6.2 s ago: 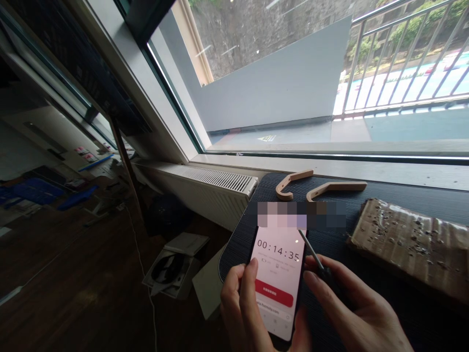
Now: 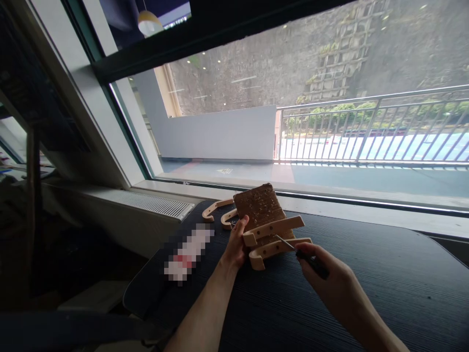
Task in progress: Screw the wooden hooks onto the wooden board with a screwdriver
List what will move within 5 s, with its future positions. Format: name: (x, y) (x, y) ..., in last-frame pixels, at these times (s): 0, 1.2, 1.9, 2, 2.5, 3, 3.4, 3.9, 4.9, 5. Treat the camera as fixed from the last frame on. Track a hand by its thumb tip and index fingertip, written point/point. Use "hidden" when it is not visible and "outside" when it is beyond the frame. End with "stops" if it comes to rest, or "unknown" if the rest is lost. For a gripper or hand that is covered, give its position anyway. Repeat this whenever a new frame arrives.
black-handled screwdriver: (303, 255) (292, 247) (292, 244) (292, 243) (292, 241) (301, 249) (307, 255) (313, 249) (280, 243) (276, 242)
wooden board with two attached hooks: (265, 223) (267, 229) (265, 233) (266, 233) (267, 234) (268, 238) (271, 247) (271, 247) (294, 261) (291, 264)
left hand: (248, 215)/(256, 216) (254, 220)/(262, 222) (259, 228)/(263, 228) (260, 230)/(264, 229) (261, 229)/(268, 230) (256, 224)/(259, 224) (229, 240)/(226, 230) (233, 245)/(231, 233) (264, 231)/(273, 237) (267, 230)/(278, 239)
right hand: (302, 259)/(296, 247) (297, 253)/(285, 247) (295, 247)/(277, 241) (299, 246)/(283, 244) (305, 249)/(279, 241) unknown

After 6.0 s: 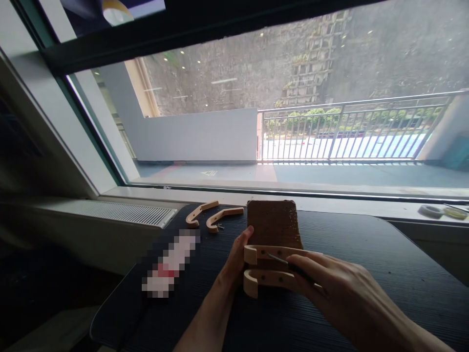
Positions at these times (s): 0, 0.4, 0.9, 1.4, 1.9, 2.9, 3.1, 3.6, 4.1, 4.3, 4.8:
black-handled screwdriver: (295, 268) (284, 261) (274, 256) (291, 265) (277, 257) (284, 263) (291, 263) (279, 260) (288, 260) (279, 260) (290, 261)
wooden board with two attached hooks: (273, 242) (271, 239) (268, 232) (269, 233) (267, 231) (265, 231) stops
left hand: (253, 226)/(267, 226) (252, 225)/(265, 227) (260, 232)/(262, 229) (264, 237)/(263, 231) (265, 236)/(264, 233) (264, 235)/(264, 232) stops
right hand: (299, 273)/(283, 267) (288, 264)/(272, 259) (292, 269)/(279, 271) (297, 268)/(287, 265) (303, 279)/(283, 275) (300, 274)/(285, 272) (294, 264)/(288, 265) (303, 283)/(281, 279) (294, 266)/(285, 256) (297, 277)/(283, 274) (291, 259)/(288, 261)

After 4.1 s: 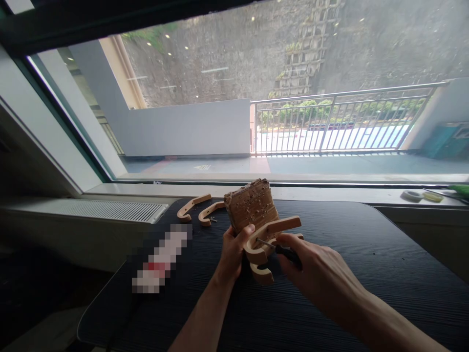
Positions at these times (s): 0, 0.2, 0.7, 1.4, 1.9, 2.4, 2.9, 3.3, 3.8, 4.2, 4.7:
black-handled screwdriver: (279, 249) (270, 250) (282, 249) (291, 247) (291, 244) (281, 239) (287, 243) (290, 243) (283, 242) (290, 242) (273, 255)
right hand: (285, 255)/(277, 245) (288, 265)/(274, 263) (283, 248)/(280, 249) (297, 252)/(285, 243) (301, 250)/(287, 244) (297, 251)/(283, 248) (299, 251)/(285, 240) (290, 245)/(292, 249) (294, 250)/(285, 248) (294, 246)/(291, 249) (286, 264)/(270, 254)

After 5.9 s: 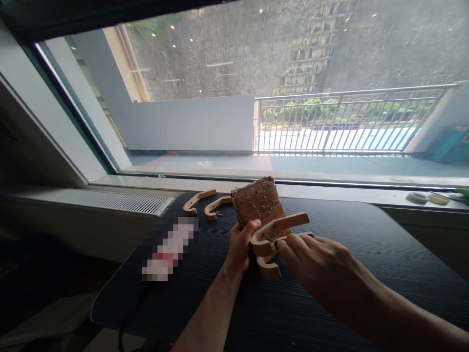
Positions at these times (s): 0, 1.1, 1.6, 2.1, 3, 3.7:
black-handled screwdriver: (277, 243) (284, 246) (280, 246) (284, 246) (301, 231) hidden
wooden board with two attached hooks: (263, 217) (259, 214) (259, 215) (259, 214) (280, 224) (271, 252)
left hand: (259, 221)/(258, 220) (258, 220)/(257, 216) (258, 220)/(257, 216) (258, 219)/(257, 217) (278, 224)/(279, 227) (246, 262)/(247, 244)
right hand: (298, 252)/(287, 261) (288, 248)/(286, 252) (294, 254)/(286, 260) (287, 252)/(279, 243) (291, 235)/(285, 235) (260, 230)/(259, 237)

